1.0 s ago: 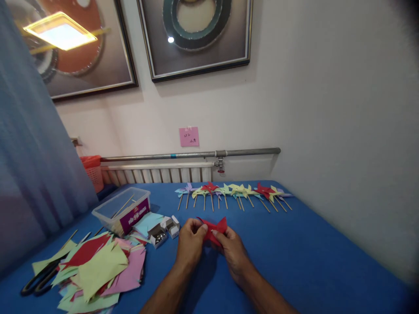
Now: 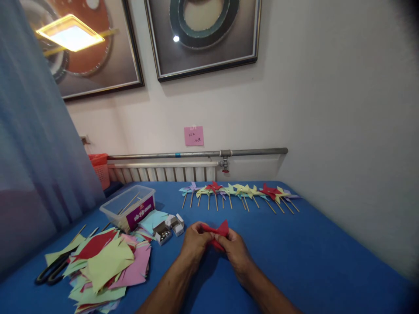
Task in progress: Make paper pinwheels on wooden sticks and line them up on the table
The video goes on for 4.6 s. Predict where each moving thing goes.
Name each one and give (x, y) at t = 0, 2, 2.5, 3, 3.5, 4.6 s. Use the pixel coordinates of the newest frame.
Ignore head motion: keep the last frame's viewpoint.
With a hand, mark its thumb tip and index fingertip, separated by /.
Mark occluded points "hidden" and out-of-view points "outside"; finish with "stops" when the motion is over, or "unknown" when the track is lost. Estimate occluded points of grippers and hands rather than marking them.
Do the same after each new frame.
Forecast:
wooden stick: hidden hidden (197, 219) (207, 237) hidden hidden
left hand: (216, 234)/(210, 230) (135, 194)/(134, 198) (194, 222)/(195, 231) (211, 234)/(206, 241) (214, 235)/(207, 243) (215, 235)/(208, 246)
right hand: (213, 233)/(214, 232) (213, 231)/(216, 232) (217, 227)/(221, 228) stops

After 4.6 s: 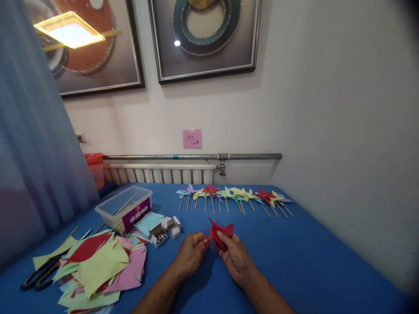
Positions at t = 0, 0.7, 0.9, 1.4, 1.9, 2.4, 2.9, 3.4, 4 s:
red paper pinwheel: (220, 234) (220, 234) (219, 234) (220, 233) (219, 233) (219, 233) (224, 229) (225, 229) (200, 210)
wooden stick: hidden hidden hidden hidden hidden hidden (210, 238) (212, 241) (202, 231)
left hand: (212, 238)/(204, 248) (209, 236)/(203, 247) (209, 237)/(203, 247) (207, 240)/(205, 250) (209, 241)/(206, 251) (208, 241)/(204, 251) (207, 243)/(207, 248) (206, 246)/(206, 251) (206, 237)/(200, 239)

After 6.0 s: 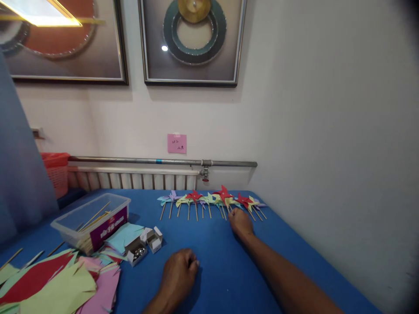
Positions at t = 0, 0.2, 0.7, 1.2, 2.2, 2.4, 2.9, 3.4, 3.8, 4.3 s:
red paper pinwheel: (223, 194) (220, 195) (215, 199) (216, 199) (234, 192) (236, 194) (225, 197) (219, 193) (219, 197) (218, 199)
wooden stick: (228, 208) (224, 208) (221, 210) (221, 209) (240, 207) (242, 207) (231, 207) (221, 205) (222, 209) (223, 212)
left hand: (193, 261)/(194, 268) (194, 263)/(195, 269) (194, 264)/(196, 270) (194, 264)/(197, 270) (221, 246)/(222, 249) (228, 227)/(227, 228) (222, 255)/(224, 254) (215, 266)/(221, 265) (215, 267)/(219, 266) (212, 283)/(213, 281)
right hand: (232, 214)/(230, 216) (230, 212)/(227, 215) (229, 214)/(228, 219) (231, 205)/(231, 206) (242, 210)/(239, 213) (243, 211)/(239, 214) (233, 210)/(231, 214) (223, 210)/(223, 212) (224, 211)/(224, 216) (201, 224)/(199, 218)

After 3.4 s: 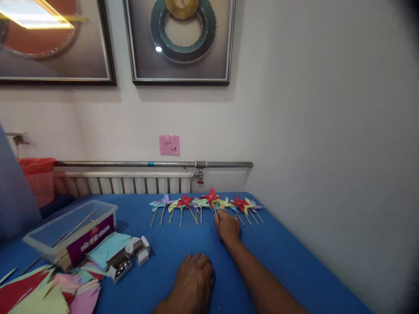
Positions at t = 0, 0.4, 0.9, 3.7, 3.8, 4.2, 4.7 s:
red paper square: (20, 289) (20, 289) (20, 289) hidden (29, 283) outside (177, 239)
left hand: (207, 278)/(213, 277) (207, 279)/(212, 278) (203, 299)/(205, 297) unknown
right hand: (218, 215)/(217, 217) (219, 216)/(219, 220) (194, 230)/(192, 224) (169, 306)/outside (168, 305)/outside (167, 303)/outside (173, 253)/(175, 259)

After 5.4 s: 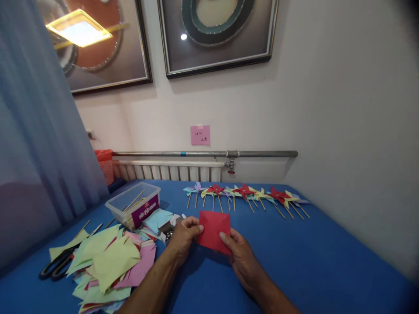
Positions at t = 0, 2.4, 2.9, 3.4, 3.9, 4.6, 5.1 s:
red paper square: (215, 232) (218, 241) (226, 235) (223, 236) (221, 236) (214, 244) (214, 257)
left hand: (207, 227)/(201, 228) (218, 239)/(211, 243) (215, 244)/(213, 236) (210, 236)/(215, 243) (212, 227)/(214, 238) (216, 237)/(211, 236) (205, 236)/(212, 237)
right hand: (218, 230)/(213, 228) (216, 237)/(215, 237) (222, 231)/(221, 235) (220, 233)/(215, 236) (219, 233)/(215, 233) (212, 239)/(210, 238) (209, 251)/(210, 253)

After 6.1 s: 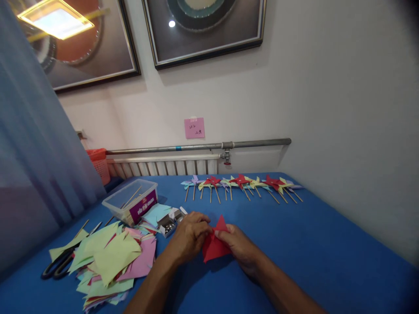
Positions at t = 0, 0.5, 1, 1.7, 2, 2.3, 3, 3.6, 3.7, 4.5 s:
red paper square: (216, 241) (216, 240) (216, 231) (206, 228) (204, 230) (206, 232) (211, 236) stops
left hand: (206, 230)/(214, 235) (206, 227)/(214, 229) (213, 222)/(207, 229) (203, 221)/(195, 224) (203, 222)/(195, 225) (206, 225)/(197, 227) (213, 229)/(204, 231) (213, 225)/(204, 230) stops
right hand: (212, 232)/(213, 237) (211, 232)/(212, 235) (213, 222)/(211, 226) (216, 227)/(209, 211) (215, 233)/(207, 230) (212, 230)/(210, 235) (211, 229)/(211, 231) (213, 225)/(216, 209) (215, 222)/(219, 207) (210, 226)/(211, 227)

